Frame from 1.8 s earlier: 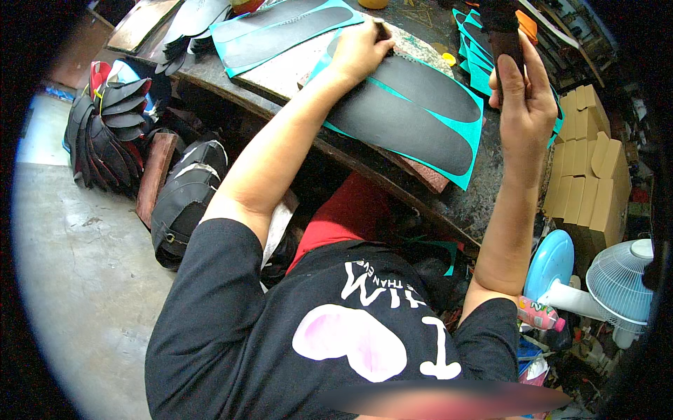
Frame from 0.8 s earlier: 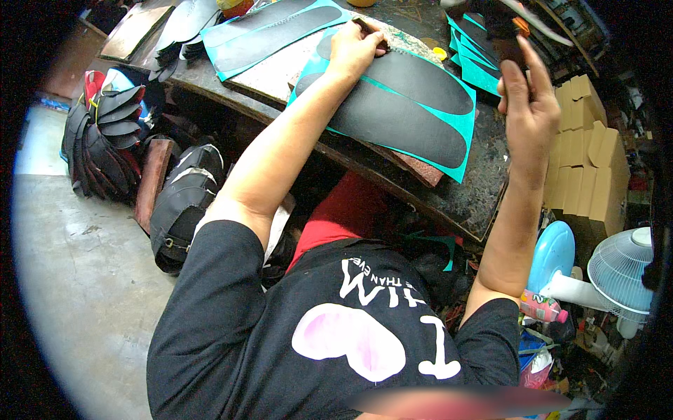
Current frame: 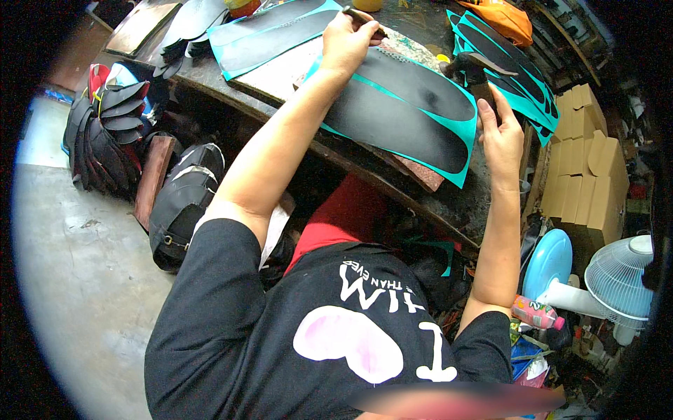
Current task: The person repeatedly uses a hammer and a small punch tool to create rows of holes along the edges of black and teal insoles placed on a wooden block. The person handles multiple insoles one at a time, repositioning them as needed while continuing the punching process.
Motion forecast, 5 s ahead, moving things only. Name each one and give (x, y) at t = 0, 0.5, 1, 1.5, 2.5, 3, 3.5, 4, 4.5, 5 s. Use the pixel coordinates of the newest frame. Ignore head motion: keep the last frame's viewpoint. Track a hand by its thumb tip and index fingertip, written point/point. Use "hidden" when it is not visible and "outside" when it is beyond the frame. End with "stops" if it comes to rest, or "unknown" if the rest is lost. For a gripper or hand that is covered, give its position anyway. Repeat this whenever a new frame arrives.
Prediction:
claw hammer: (478, 84) (507, 38) (500, 51) (475, 80) (507, 127) (493, 155) (486, 157) (487, 156) (489, 153) (491, 140)
small metal punch: (364, 21) (383, 35) (381, 36) (365, 31) (327, 19) (308, 22) (335, 13) (382, 33) (304, 43) (362, 42)
teal sheet with black insoles: (397, 108) (397, 108) (397, 108) (397, 108) (390, 106) (386, 95) (383, 96) (389, 106) (381, 99) (389, 84)
left hand: (377, 26)/(374, 24) (393, 46)/(385, 37) (395, 46)/(389, 43) (379, 30)/(374, 30) (342, 21)/(338, 21) (322, 21)/(317, 18) (350, 19)/(347, 18) (381, 27)/(380, 28) (321, 44)/(318, 40) (371, 44)/(367, 42)
right hand: (479, 98)/(485, 84) (491, 64)/(501, 40) (500, 73)/(510, 51) (474, 94)/(481, 80) (503, 136)/(501, 134) (495, 167)/(487, 163) (486, 170)/(482, 166) (487, 169)/(479, 168) (489, 166)/(480, 172) (491, 154)/(483, 151)

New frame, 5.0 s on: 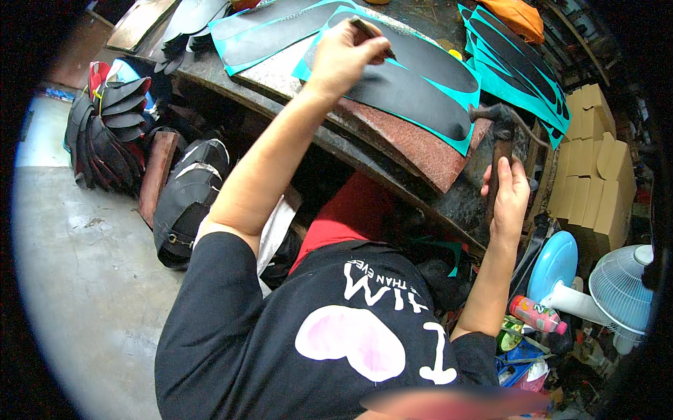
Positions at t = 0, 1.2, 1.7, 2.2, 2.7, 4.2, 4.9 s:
claw hammer: (503, 142) (486, 74) (501, 81) (502, 88) (516, 102) (473, 83) (521, 87)
small metal punch: (371, 36) (412, 57) (416, 59) (423, 64) (431, 71) (392, 47) (394, 49)
left hand: (380, 38)/(376, 36) (411, 65)/(406, 57) (417, 67)/(410, 59) (424, 72)/(421, 62) (434, 77)/(428, 68) (400, 54)/(392, 48) (406, 57)/(398, 49)
right hand: (503, 156)/(494, 152) (480, 103)/(492, 75) (490, 112)/(507, 84) (492, 114)/(508, 88) (503, 128)/(520, 104) (476, 101)/(484, 84) (516, 115)/(527, 92)

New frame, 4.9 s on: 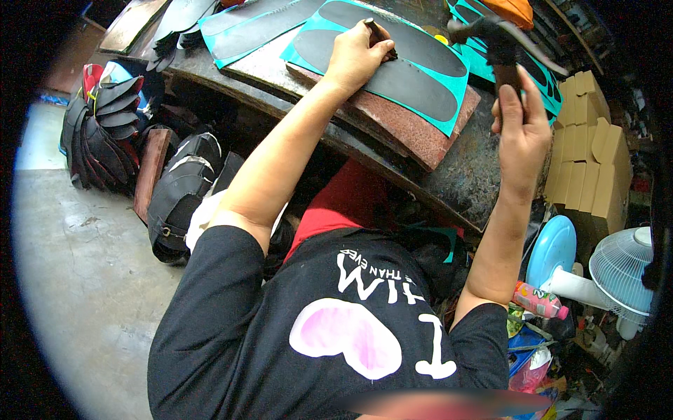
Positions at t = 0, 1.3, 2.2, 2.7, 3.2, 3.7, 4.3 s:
claw hammer: (505, 63) (482, 81) (477, 64) (486, 69) (489, 76) (479, 85) (456, 67)
small metal punch: (379, 36) (410, 46) (367, 32) (376, 36) (385, 40) (369, 30) (403, 44)
left hand: (391, 42)/(384, 36) (414, 53)/(405, 46) (385, 37)/(380, 33) (393, 41)/(387, 37) (399, 44)/(393, 41) (386, 30)/(382, 29) (404, 52)/(397, 42)
right hand: (502, 90)/(512, 68) (485, 101)/(494, 85) (481, 81)/(489, 64) (487, 86)/(495, 67) (488, 95)/(495, 78) (480, 101)/(488, 86) (463, 83)/(477, 59)

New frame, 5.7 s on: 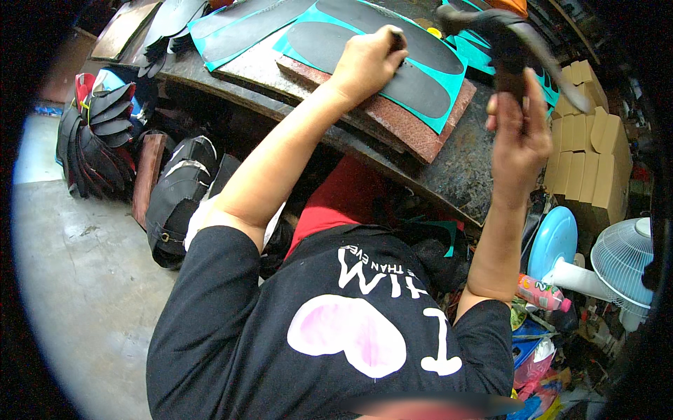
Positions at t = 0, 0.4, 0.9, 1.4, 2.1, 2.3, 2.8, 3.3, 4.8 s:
claw hammer: (509, 63) (473, 75) (444, 55) (472, 58) (476, 78) (471, 69) (464, 65) (500, 63) (501, 137)
small metal punch: (397, 41) (357, 29) (395, 39) (401, 44) (361, 27) (368, 33) (364, 32) (380, 38) (309, 15)
left hand: (407, 52)/(399, 43) (371, 32)/(366, 30) (394, 47)/(387, 38) (401, 54)/(394, 45) (380, 30)/(375, 28) (380, 38)/(373, 35) (386, 37)/(380, 34) (394, 48)/(387, 43) (323, 13)/(318, 12)
right hand: (492, 91)/(507, 63) (474, 93)/(482, 76) (466, 77)/(477, 52) (472, 88)/(484, 62) (476, 95)/(485, 77) (477, 88)/(485, 69) (466, 82)/(474, 62) (506, 92)/(516, 64) (497, 152)/(508, 134)

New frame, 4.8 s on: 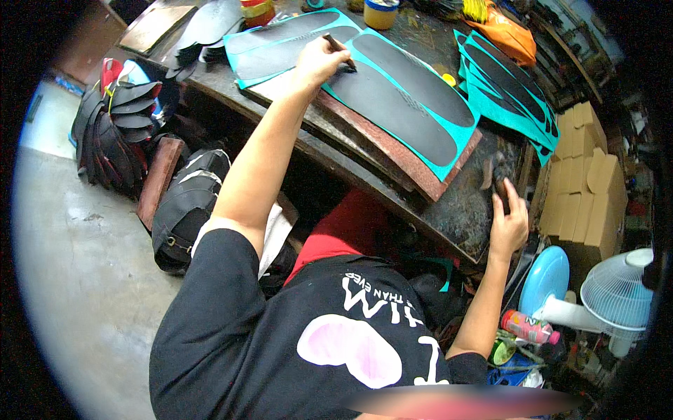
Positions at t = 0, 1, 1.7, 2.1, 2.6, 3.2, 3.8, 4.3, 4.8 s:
claw hammer: (501, 181) (508, 220) (508, 220) (508, 220) (508, 220) (504, 186) (495, 146) (450, 92) (448, 90)
small metal punch: (339, 50) (365, 67) (321, 57) (307, 94) (309, 82) (300, 72) (366, 59) (379, 57) (401, 66)
teal sheet with black insoles: (400, 99) (293, 47) stops
teal sheet with black insoles: (510, 84) (508, 82) (407, 120) (393, 136) (391, 126) (391, 141) stops
reddish-brown block: (397, 150) (397, 150) (397, 150) (432, 93) (463, 107) hidden hidden hidden hidden
left hand: (351, 51)/(347, 49) (377, 68)/(374, 66) (329, 53)/(327, 53) (316, 90)/(315, 88) (321, 83)/(318, 79) (315, 73)/(309, 70) (380, 63)/(374, 62) (389, 65)/(380, 61) (398, 74)/(390, 67)
right hand: (496, 195)/(507, 178) (511, 102)/(521, 86) (444, 156)/(453, 134) (443, 164)/(455, 137) (450, 138)/(460, 120) (465, 168)/(477, 144) (494, 163)/(488, 157) (453, 109)/(462, 87) (459, 108)/(471, 79)

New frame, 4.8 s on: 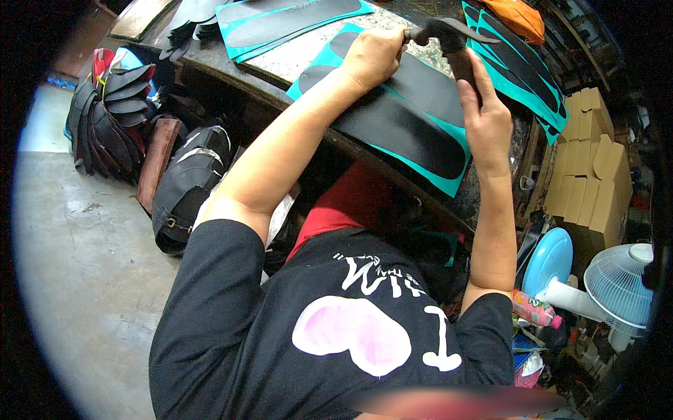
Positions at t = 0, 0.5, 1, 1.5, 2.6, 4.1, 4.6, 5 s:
claw hammer: (459, 59) (474, 59) (486, 66) (491, 74) (486, 82) (477, 70) (479, 73) (507, 69)
small metal punch: (406, 36) (413, 36) (418, 42) (424, 47) (371, 26) (412, 36) (427, 47) (423, 46)
left hand: (402, 44)/(394, 37) (408, 43)/(402, 36) (419, 49)/(413, 40) (424, 51)/(418, 44) (383, 29)/(379, 28) (414, 45)/(409, 39) (416, 49)/(417, 41) (426, 52)/(424, 42)
right hand: (468, 80)/(481, 51) (478, 82)/(494, 52) (484, 91)/(504, 62) (493, 95)/(511, 67) (490, 107)/(500, 83) (478, 89)/(488, 66) (485, 94)/(499, 67) (495, 95)/(510, 65)

